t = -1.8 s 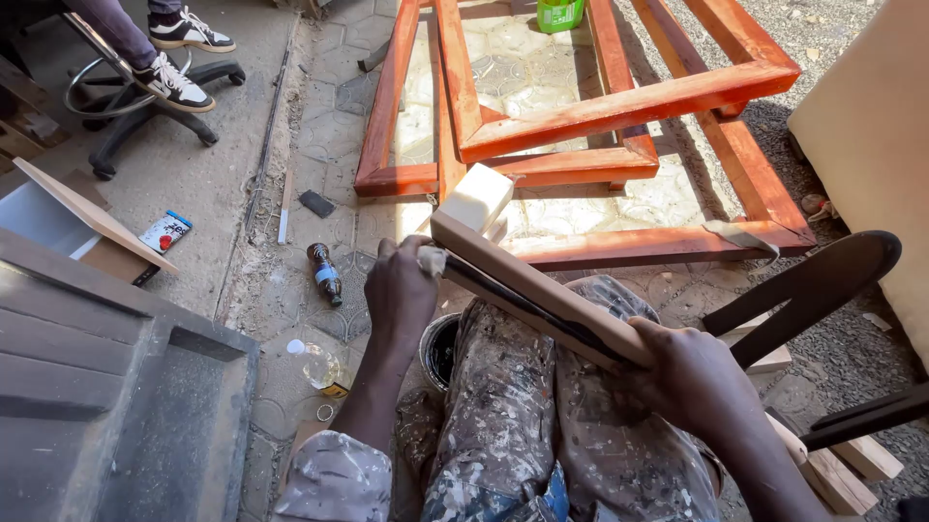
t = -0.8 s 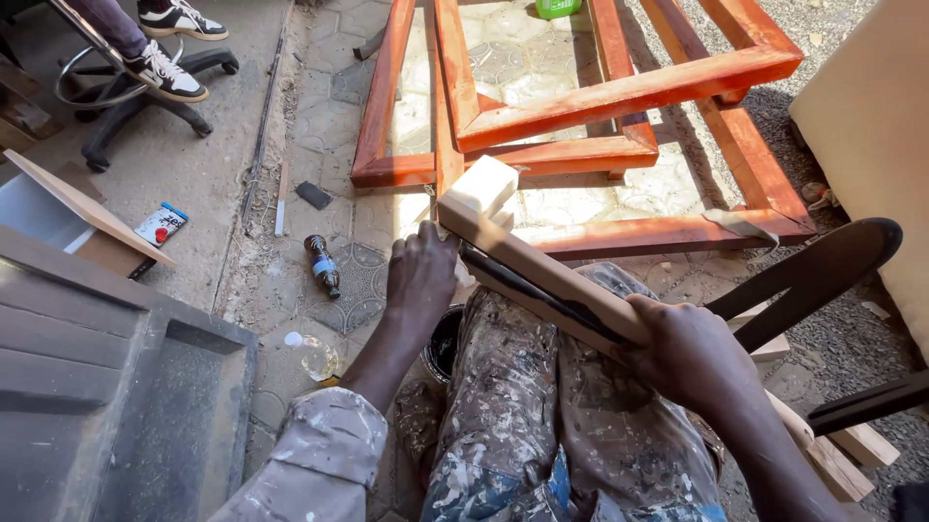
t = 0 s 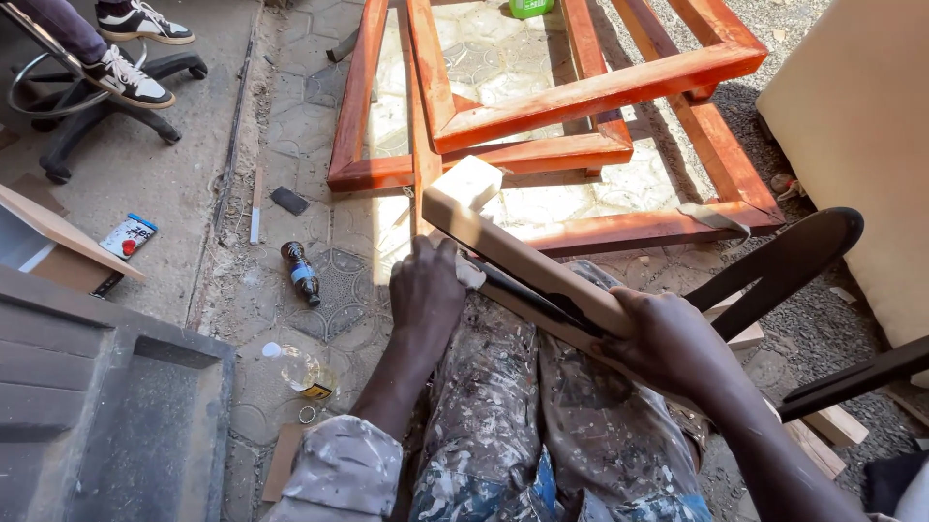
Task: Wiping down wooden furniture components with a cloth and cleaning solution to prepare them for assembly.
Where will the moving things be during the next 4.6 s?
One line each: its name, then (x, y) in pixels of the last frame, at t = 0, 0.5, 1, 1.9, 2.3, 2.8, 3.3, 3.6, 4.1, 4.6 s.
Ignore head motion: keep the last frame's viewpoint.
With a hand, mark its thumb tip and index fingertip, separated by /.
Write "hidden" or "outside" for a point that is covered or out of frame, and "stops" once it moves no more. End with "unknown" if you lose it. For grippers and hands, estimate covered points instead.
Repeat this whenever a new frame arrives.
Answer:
forked wooden furniture piece: (569, 296) (577, 302) (548, 253) (529, 263) (544, 280) (555, 285) (555, 290) (558, 290) (548, 276) (548, 276)
stained white cloth pad: (466, 270) (587, 368) (402, 321) (455, 354) (421, 341) (371, 358) (469, 343) (578, 338) (567, 301) (612, 319)
left hand: (447, 268)/(450, 253) (559, 347)/(569, 332) (406, 318)/(382, 316) (449, 363)/(440, 365) (437, 340)/(426, 348) (373, 355)/(371, 350) (485, 343)/(474, 314) (566, 339)/(551, 317) (559, 322)/(537, 297) (572, 343)/(560, 286)
right hand: (604, 350)/(617, 326) (616, 361)/(601, 323) (589, 300)/(584, 260) (573, 300)/(584, 280) (597, 324)/(596, 291) (610, 323)/(588, 283) (603, 330)/(610, 299) (605, 329)/(600, 287) (625, 334)/(602, 289) (606, 343)/(609, 290)

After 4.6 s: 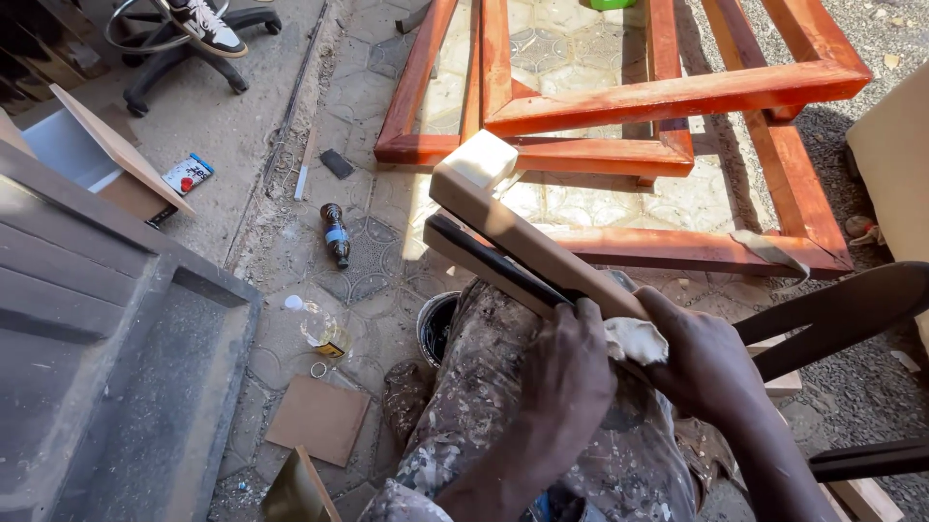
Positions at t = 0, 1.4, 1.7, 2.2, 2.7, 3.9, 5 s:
forked wooden furniture piece: (573, 283) (574, 293) (570, 296) (573, 292) (584, 286) (570, 328) (606, 340)
stained white cloth pad: (633, 339) (528, 282) (536, 335) (492, 262) (594, 352) (473, 242) (562, 342)
left hand: (585, 355)/(584, 296) (519, 303)/(507, 278) (501, 329)/(542, 297) (472, 265)/(475, 235) (571, 354)/(577, 319) (501, 242)/(511, 234) (560, 317)/(567, 324)
right hand: (622, 362)/(636, 308) (625, 363)/(634, 321) (622, 361)/(632, 324) (623, 354)/(629, 310) (614, 344)/(638, 318) (659, 306)/(645, 300) (671, 329)/(667, 338)

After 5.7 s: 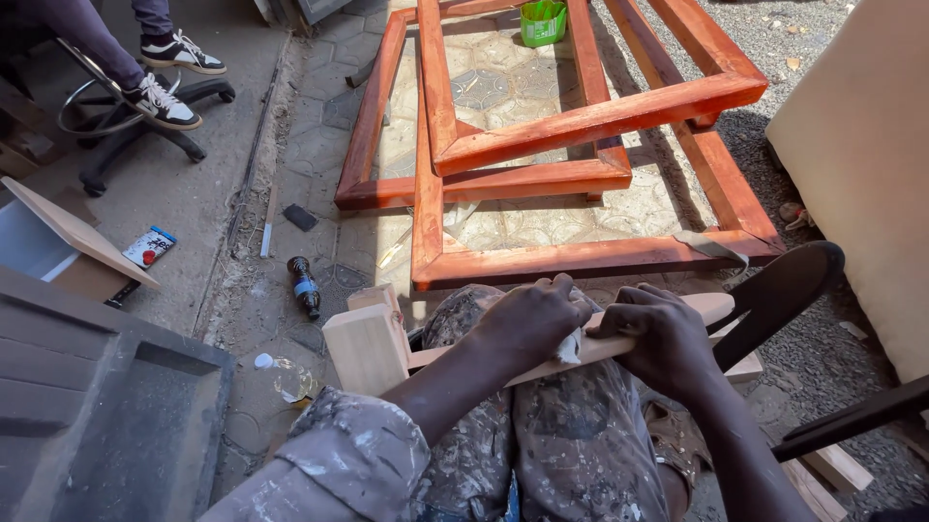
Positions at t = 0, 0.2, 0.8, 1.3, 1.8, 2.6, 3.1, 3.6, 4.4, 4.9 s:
forked wooden furniture piece: (552, 360) (545, 336) (527, 313) (535, 315) (565, 366) (561, 370) (554, 350) (558, 367) (556, 363) (573, 341)
stained white cloth pad: (572, 334) (570, 253) (444, 355) (547, 361) (378, 355) (484, 317) (559, 402) (512, 341) (417, 253) (421, 359)
left hand: (560, 312)/(572, 316) (546, 255)/(558, 227) (463, 350)/(459, 335) (540, 373)/(536, 353) (373, 345)/(386, 372) (480, 319)/(476, 307) (523, 394)/(543, 374) (479, 330)/(488, 319) (407, 253)/(409, 253) (421, 358)/(423, 347)
right hand: (601, 341)/(611, 343) (597, 335)/(604, 327) (588, 355)/(567, 324) (586, 356)/(575, 321) (585, 320)/(584, 365) (532, 417)/(591, 335) (536, 430)/(578, 332) (521, 416)/(582, 332) (535, 414)/(589, 329) (554, 392)/(595, 294)

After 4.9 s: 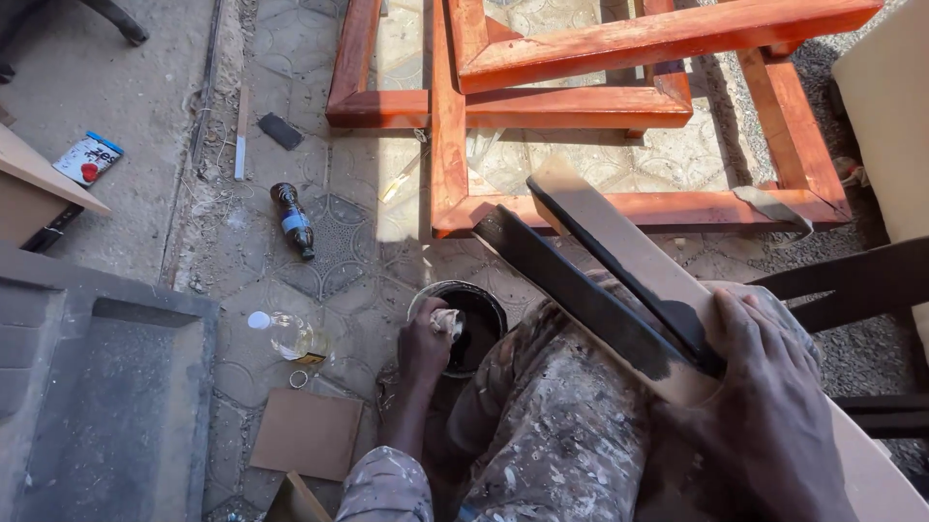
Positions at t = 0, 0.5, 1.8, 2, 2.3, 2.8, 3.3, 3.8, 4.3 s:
forked wooden furniture piece: (682, 348) (651, 326) (630, 387) (620, 378) (590, 362) (582, 345) (613, 371) (626, 368) (633, 374)
stained white cloth pad: (446, 322) (470, 313) (403, 309) (413, 298) (384, 323) (543, 282) (532, 269) (452, 218) (437, 230)
left hand: (446, 321)/(448, 309) (469, 315)/(463, 322) (392, 275)/(401, 279) (401, 265)/(422, 279) (363, 296)/(386, 294) (557, 274)/(552, 246) (500, 268)/(500, 244) (439, 228)/(442, 212) (418, 232)/(426, 218)
right hand: (650, 406)/(720, 293) (635, 380)/(674, 267) (648, 461)/(698, 360) (624, 422)/(650, 328) (619, 369)/(644, 313) (627, 352)/(637, 307) (676, 344)/(678, 328) (699, 334)/(688, 326) (731, 338)/(706, 329)

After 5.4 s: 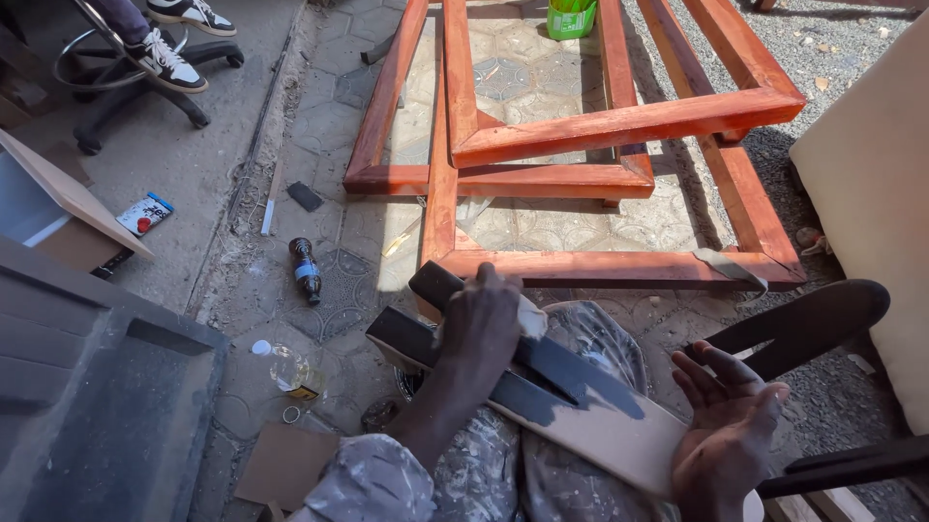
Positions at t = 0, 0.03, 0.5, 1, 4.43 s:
stained white cloth pad: (528, 318) (498, 297) (601, 433) (545, 408) (481, 256)
left hand: (499, 303)/(510, 296) (478, 293)/(488, 285) (563, 409)/(572, 399) (510, 395)/(510, 379) (493, 243)/(482, 238)
right hand: (786, 391)/(714, 353) (786, 389)/(714, 353) (728, 374)/(662, 352) (677, 366)/(634, 354) unknown

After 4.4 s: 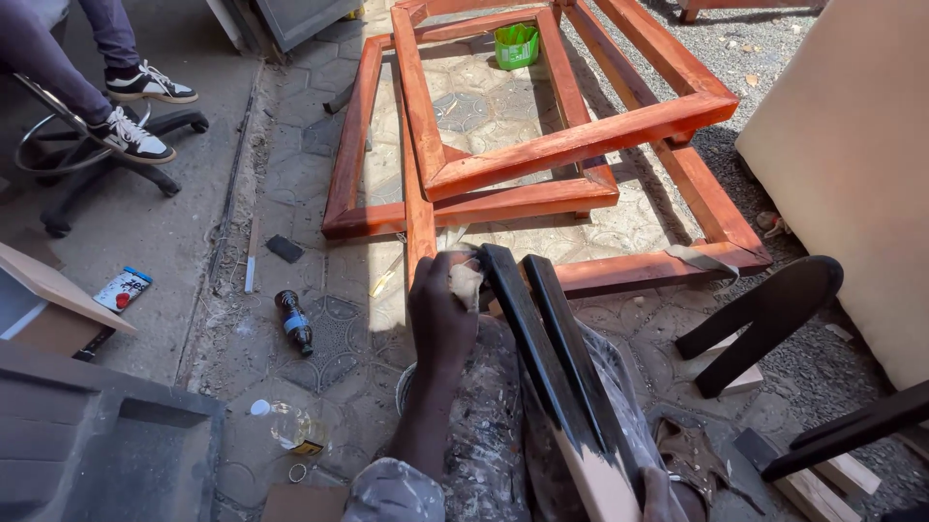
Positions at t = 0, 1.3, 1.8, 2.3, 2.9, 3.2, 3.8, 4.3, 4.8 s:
forked wooden furniture piece: hidden hidden (600, 422) (561, 317) (521, 345) (514, 348) (543, 361) (503, 424) (540, 434)
stained white cloth pad: (466, 281) (526, 327) (475, 273) (453, 385) (463, 394) (470, 393) (288, 465) (344, 330) (437, 304)
left hand: (475, 267)/(464, 264) (503, 318)/(512, 308) (473, 273)/(475, 252) (456, 386)/(452, 385) (452, 402)/(456, 397) (461, 403)/(457, 410) (287, 447)/(293, 480) (364, 312)/(370, 301) (443, 297)/(445, 289)

